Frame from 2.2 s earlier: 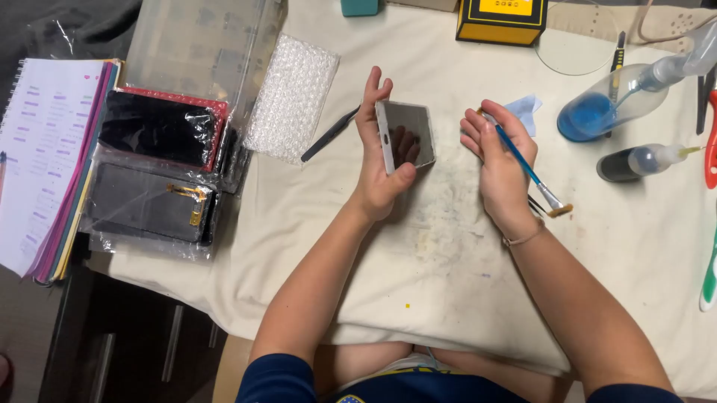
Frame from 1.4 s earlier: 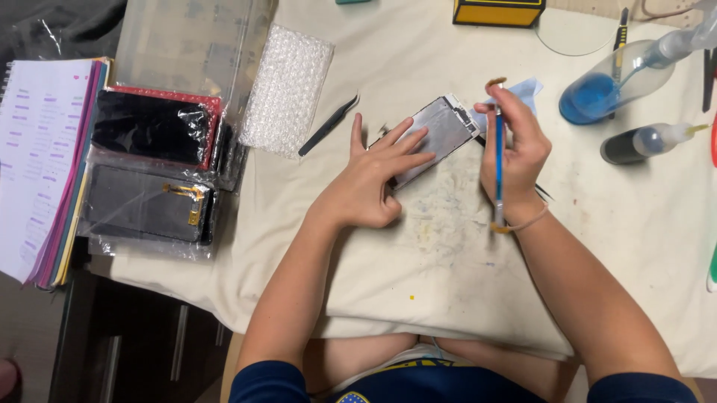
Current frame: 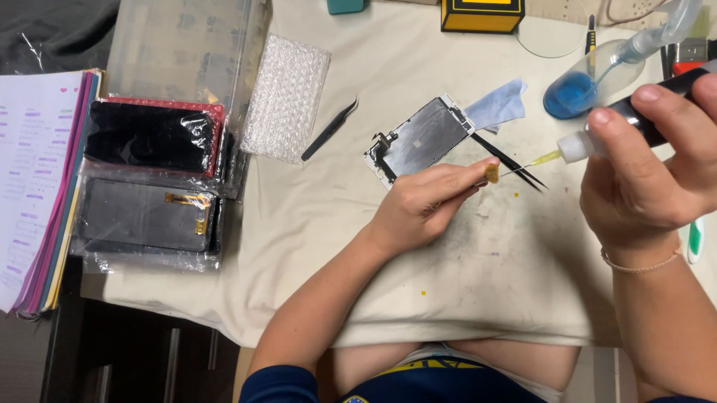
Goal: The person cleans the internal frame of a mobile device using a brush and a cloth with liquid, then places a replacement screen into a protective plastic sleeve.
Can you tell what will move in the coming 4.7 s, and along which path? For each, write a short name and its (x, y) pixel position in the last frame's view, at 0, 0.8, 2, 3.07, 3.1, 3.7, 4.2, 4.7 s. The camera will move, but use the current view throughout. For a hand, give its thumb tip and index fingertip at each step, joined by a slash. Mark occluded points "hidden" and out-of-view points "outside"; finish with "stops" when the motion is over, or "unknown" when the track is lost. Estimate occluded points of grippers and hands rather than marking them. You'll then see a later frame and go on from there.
white-framed cracked phone screen assembly: (419, 141) (419, 141) (419, 141) (429, 141) (428, 139) (434, 125) stops
blue double-ended brush: (484, 177) (486, 180) (436, 169) (466, 155) (466, 150) (522, 165) (502, 182) (489, 190)
small needle-tip bottle of dark liquid: (644, 118) (641, 119) (627, 146) stops
left hand: (470, 187)/(490, 166) (472, 190)/(491, 168) (436, 152)/(425, 143) (428, 192)/(417, 137) (431, 200)/(421, 138) (428, 160)/(435, 127) (424, 164)/(435, 125) (423, 163)/(436, 130)
right hand: (639, 124)/(595, 115) (634, 119)/(589, 116) (616, 149)/outside (441, 145)/(445, 124) (442, 138)/(446, 118) (457, 152)/(457, 146) (432, 164)/(428, 163) (421, 175)/(417, 173)

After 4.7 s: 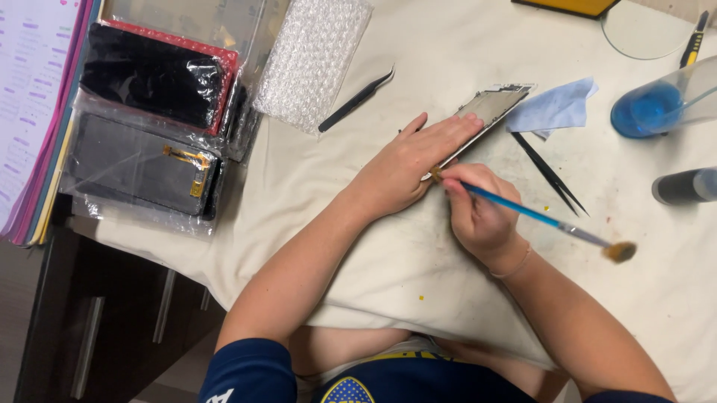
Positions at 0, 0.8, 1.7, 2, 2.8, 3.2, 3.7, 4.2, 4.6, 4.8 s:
blue double-ended brush: (523, 210) (567, 180) (598, 161) (602, 156) (634, 125) (641, 131) (632, 128) (608, 144) (586, 153) (572, 163)
right hand: (448, 177)/(444, 172) (487, 145)/(477, 145) (522, 126)/(508, 126) (530, 121)/(516, 122) (565, 90)/(551, 90) (565, 95)/(549, 97) (550, 100)/(534, 105) (530, 114)/(516, 118) (507, 129)/(499, 129) (494, 136)/(489, 136)

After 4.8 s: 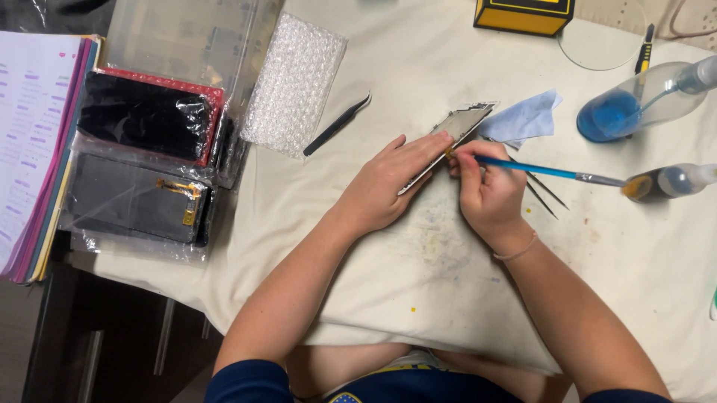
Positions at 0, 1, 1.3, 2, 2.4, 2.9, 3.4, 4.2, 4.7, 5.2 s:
blue double-ended brush: (540, 170) (526, 180) (503, 199) (482, 213) (491, 205) (498, 204) (510, 196) (518, 185) (545, 162) (583, 142)
right hand: (466, 151)/(462, 150) (455, 157)/(444, 158) (433, 176)/(424, 174) (414, 188)/(407, 186) (423, 183)/(416, 179) (432, 177)/(423, 174) (443, 169)/(434, 165) (447, 164)/(437, 163) (474, 139)/(461, 138) (514, 117)/(495, 120)

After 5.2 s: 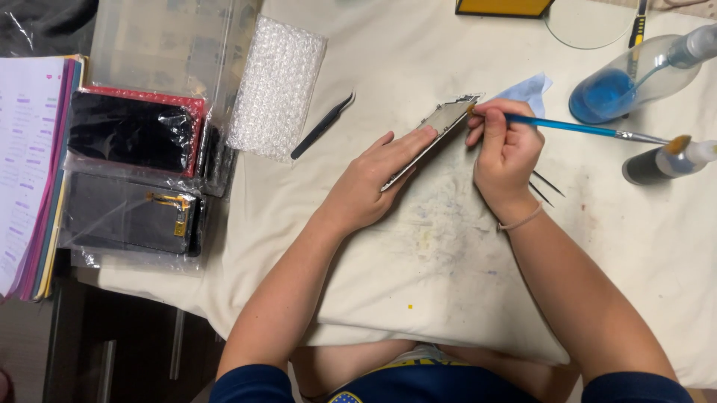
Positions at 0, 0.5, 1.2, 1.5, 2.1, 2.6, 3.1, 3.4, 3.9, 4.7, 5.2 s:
blue double-ended brush: (570, 128) (586, 112) (579, 120) (567, 124) (559, 127) (530, 159) (497, 188) (473, 210) (469, 217) (503, 187) (565, 127)
right hand: (497, 106)/(480, 110) (512, 89)/(494, 93) (502, 98)/(488, 102) (493, 100)/(478, 106) (478, 115)/(466, 120) (451, 139)/(439, 142) (423, 166)/(413, 165) (404, 186)/(398, 183) (401, 192)/(394, 186) (428, 162)/(420, 158) (488, 106)/(474, 112)

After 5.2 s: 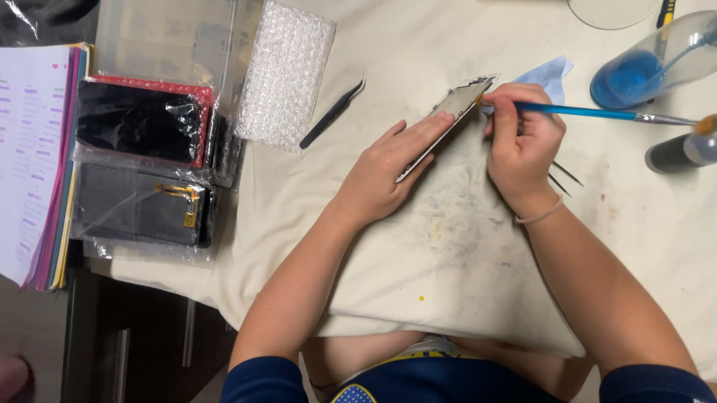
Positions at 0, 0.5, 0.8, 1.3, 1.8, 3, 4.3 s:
white-framed cracked phone screen assembly: (446, 122) (421, 96) (464, 112) (443, 151) (415, 139) (407, 137) (405, 135)
blue double-ended brush: (589, 113) (569, 118) (586, 129) (553, 163) (618, 133) (581, 206) (560, 231)
left hand: (434, 157)/(452, 119) (374, 115)/(389, 86) (396, 159)/(430, 118) (462, 136)/(483, 81) (420, 148)/(467, 106) (439, 141)/(472, 102) (467, 138)/(475, 99)
right hand: (506, 92)/(491, 99) (529, 69)/(518, 69) (522, 76)/(563, 67) (483, 115)/(514, 107) (514, 110)/(489, 105) (454, 176)/(444, 170) (442, 187)/(431, 174)

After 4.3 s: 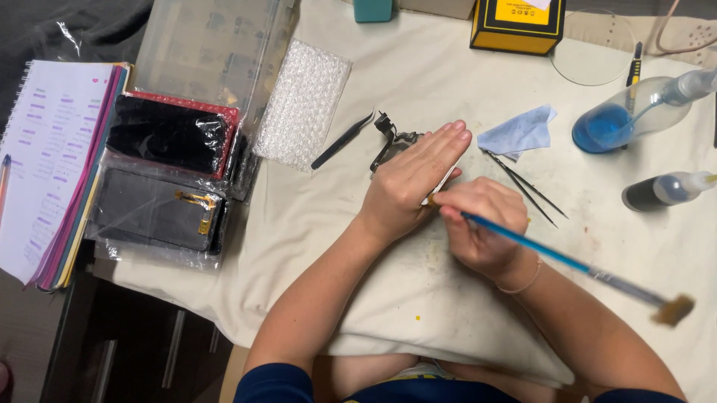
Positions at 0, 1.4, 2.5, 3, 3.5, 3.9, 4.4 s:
blue double-ended brush: (544, 251) (599, 175) (598, 175) (581, 197) (566, 213) (546, 234) (549, 233)
right hand: (443, 209)/(432, 197) (494, 145)/(478, 149) (490, 146)/(474, 151) (474, 167)/(460, 166) (456, 183)/(448, 180) (440, 203)/(437, 195) (441, 200)/(436, 194)

